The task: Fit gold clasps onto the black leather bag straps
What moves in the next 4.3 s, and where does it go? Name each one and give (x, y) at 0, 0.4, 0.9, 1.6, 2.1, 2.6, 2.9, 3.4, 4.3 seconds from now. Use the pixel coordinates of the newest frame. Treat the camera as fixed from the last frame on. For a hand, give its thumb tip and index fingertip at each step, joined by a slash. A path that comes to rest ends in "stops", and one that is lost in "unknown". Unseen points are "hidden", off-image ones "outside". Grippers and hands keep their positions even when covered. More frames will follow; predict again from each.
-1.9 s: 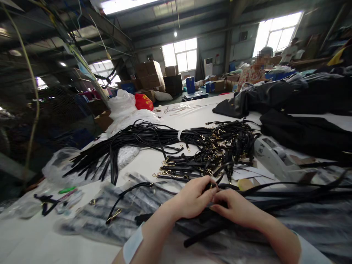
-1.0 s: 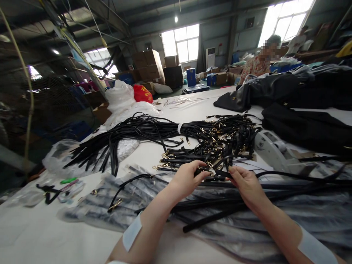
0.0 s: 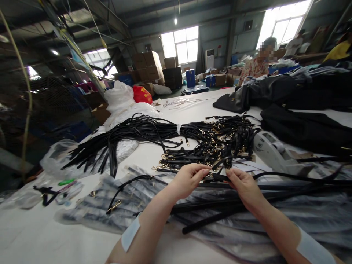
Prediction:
short black buckle strap with gold clasp: (216, 176) (216, 176) (215, 176) (215, 176) (215, 180) (216, 186) (216, 186) (217, 189) (209, 180)
left hand: (210, 170)/(213, 173) (212, 172)/(202, 175) (213, 169)/(206, 175) (214, 167)/(213, 178) (217, 171)/(215, 176) (216, 179)/(216, 182) (218, 179)/(216, 182) (220, 181)/(218, 187) (219, 173)/(219, 179)
right hand: (225, 170)/(228, 182) (224, 170)/(229, 183) (224, 170)/(228, 183) (225, 170)/(228, 182) (219, 183)/(215, 184) (218, 184)/(217, 185) (217, 185)/(215, 187) (218, 193)/(216, 192) (233, 166)/(229, 175)

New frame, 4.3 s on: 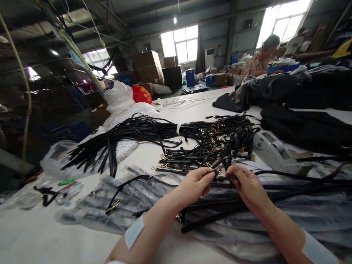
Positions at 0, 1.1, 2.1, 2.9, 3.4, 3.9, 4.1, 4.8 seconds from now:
long black leather strap: (268, 172) (266, 171) (253, 175) (241, 175) (244, 176) (242, 171) (247, 172) (247, 172)
short black buckle strap with gold clasp: (208, 180) (210, 183) (207, 187) (208, 192) (208, 189) stops
left hand: (218, 173)/(217, 179) (223, 185)/(222, 177) (218, 185)/(214, 191) (217, 194)/(211, 199) (217, 189)/(213, 196) (215, 186)/(214, 191) (218, 189)/(215, 194) (216, 189)/(217, 194)
right hand: (232, 166)/(228, 175) (224, 171)/(223, 183) (265, 170)/(247, 165) (234, 180)/(229, 178) (226, 176)/(222, 181) (235, 168)/(230, 174) (234, 173)/(228, 176) (234, 174)/(228, 177)

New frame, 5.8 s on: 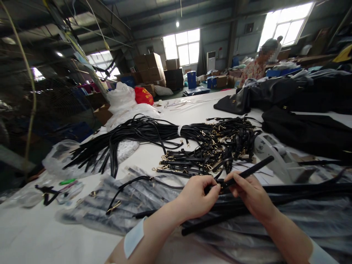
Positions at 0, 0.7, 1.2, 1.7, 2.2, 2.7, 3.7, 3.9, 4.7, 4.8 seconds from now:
long black leather strap: (245, 174) (249, 176) (248, 176) (256, 177) (258, 179) (256, 179) (259, 188) (270, 186) (304, 199) (308, 200)
short black buckle strap with gold clasp: (209, 188) (210, 189) (209, 190) (207, 185) (208, 186) (208, 186) (214, 191) (217, 188) (213, 198) (215, 199)
left hand: (218, 187)/(217, 196) (220, 188)/(217, 196) (219, 189)/(216, 195) (217, 182)/(214, 192) (219, 185)/(215, 192) (219, 185)/(216, 192) (219, 190)/(216, 195) (224, 191)/(221, 191) (228, 205)/(222, 198) (230, 207)/(225, 198)
right hand: (232, 174)/(225, 181) (230, 178)/(232, 198) (233, 176)/(229, 192) (241, 174)/(232, 186) (238, 178)/(229, 188) (247, 177)/(229, 184) (222, 191)/(224, 201) (229, 184)/(226, 182) (237, 188)/(246, 206) (239, 190)/(246, 207)

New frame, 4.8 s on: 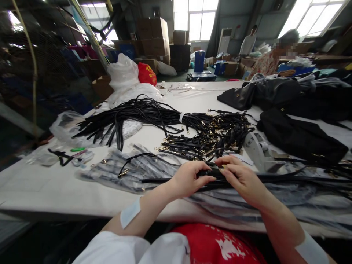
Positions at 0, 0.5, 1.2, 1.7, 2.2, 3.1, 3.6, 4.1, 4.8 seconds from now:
long black leather strap: (264, 178) (273, 168) (258, 161) (267, 165) (250, 166) (276, 170) (269, 167) (266, 169) (260, 166)
short black buckle strap with gold clasp: (205, 173) (219, 166) (210, 158) (212, 163) (210, 164) (223, 169) (226, 173) (224, 175) (218, 169)
left hand: (215, 179)/(213, 174) (230, 173)/(231, 168) (219, 156)/(218, 152) (221, 157)/(211, 167) (221, 170)/(212, 166) (226, 175)/(218, 174) unknown
right hand: (223, 169)/(225, 180) (232, 162)/(228, 170) (217, 166)/(216, 157) (222, 166)/(220, 164) (220, 175)/(214, 172) (233, 168)/(240, 179) (230, 172)/(233, 177) (228, 173)/(231, 179) (231, 167)/(230, 182)

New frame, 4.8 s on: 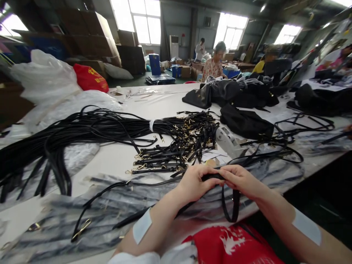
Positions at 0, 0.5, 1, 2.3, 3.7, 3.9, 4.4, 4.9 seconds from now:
long black leather strap: (242, 162) (244, 161) (245, 162) (222, 163) (203, 170) (203, 170) (208, 170) (200, 169)
short black buckle strap with gold clasp: (208, 177) (208, 176) (206, 175) (176, 169) (171, 172) (173, 172) (177, 171) (180, 171)
left hand: (221, 181)/(222, 175) (220, 180)/(221, 173) (217, 177)/(216, 171) (181, 166)/(179, 161) (175, 164)/(171, 160) (176, 165)/(172, 161) (178, 169)/(175, 163) (183, 171)/(179, 166)
right hand: (219, 171)/(221, 185) (218, 172)/(222, 185) (220, 176)/(220, 182) (213, 152)/(211, 154) (182, 137)/(184, 136) (182, 138)/(184, 136) (180, 138)/(181, 137) unknown

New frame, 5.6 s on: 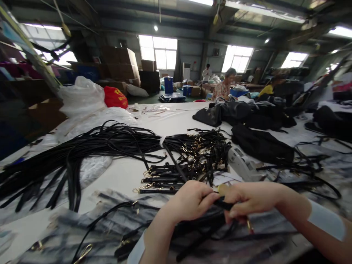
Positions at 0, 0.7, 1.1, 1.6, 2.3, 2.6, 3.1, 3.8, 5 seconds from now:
long black leather strap: (225, 205) (265, 189) (256, 204) (239, 206) (239, 200) (239, 200) hidden hidden hidden
short black buckle strap with gold clasp: (206, 198) (188, 203) (192, 230) (180, 233) hidden hidden hidden hidden hidden
long black leather strap: hidden hidden hidden hidden (223, 236) (218, 231) (222, 201) (221, 188) (220, 184)
short black buckle strap with gold clasp: hidden hidden hidden hidden (184, 183) (190, 180) (184, 178) (197, 220) (191, 190)
left hand: (216, 193)/(215, 199) (203, 201)/(197, 211) (223, 222)/(219, 228) (215, 227)/(213, 234) (185, 183)/(185, 177) (191, 180)/(189, 177) (179, 171)/(183, 169) (188, 203)/(197, 207) (196, 168)/(201, 177)
right hand: (229, 211)/(229, 221) (340, 152)/outside (223, 220)/(214, 220) (209, 229)/(201, 210) (222, 247)/(220, 243) (220, 237)/(218, 239) (226, 205)/(221, 209) (223, 192)/(221, 195) (225, 185)/(220, 191)

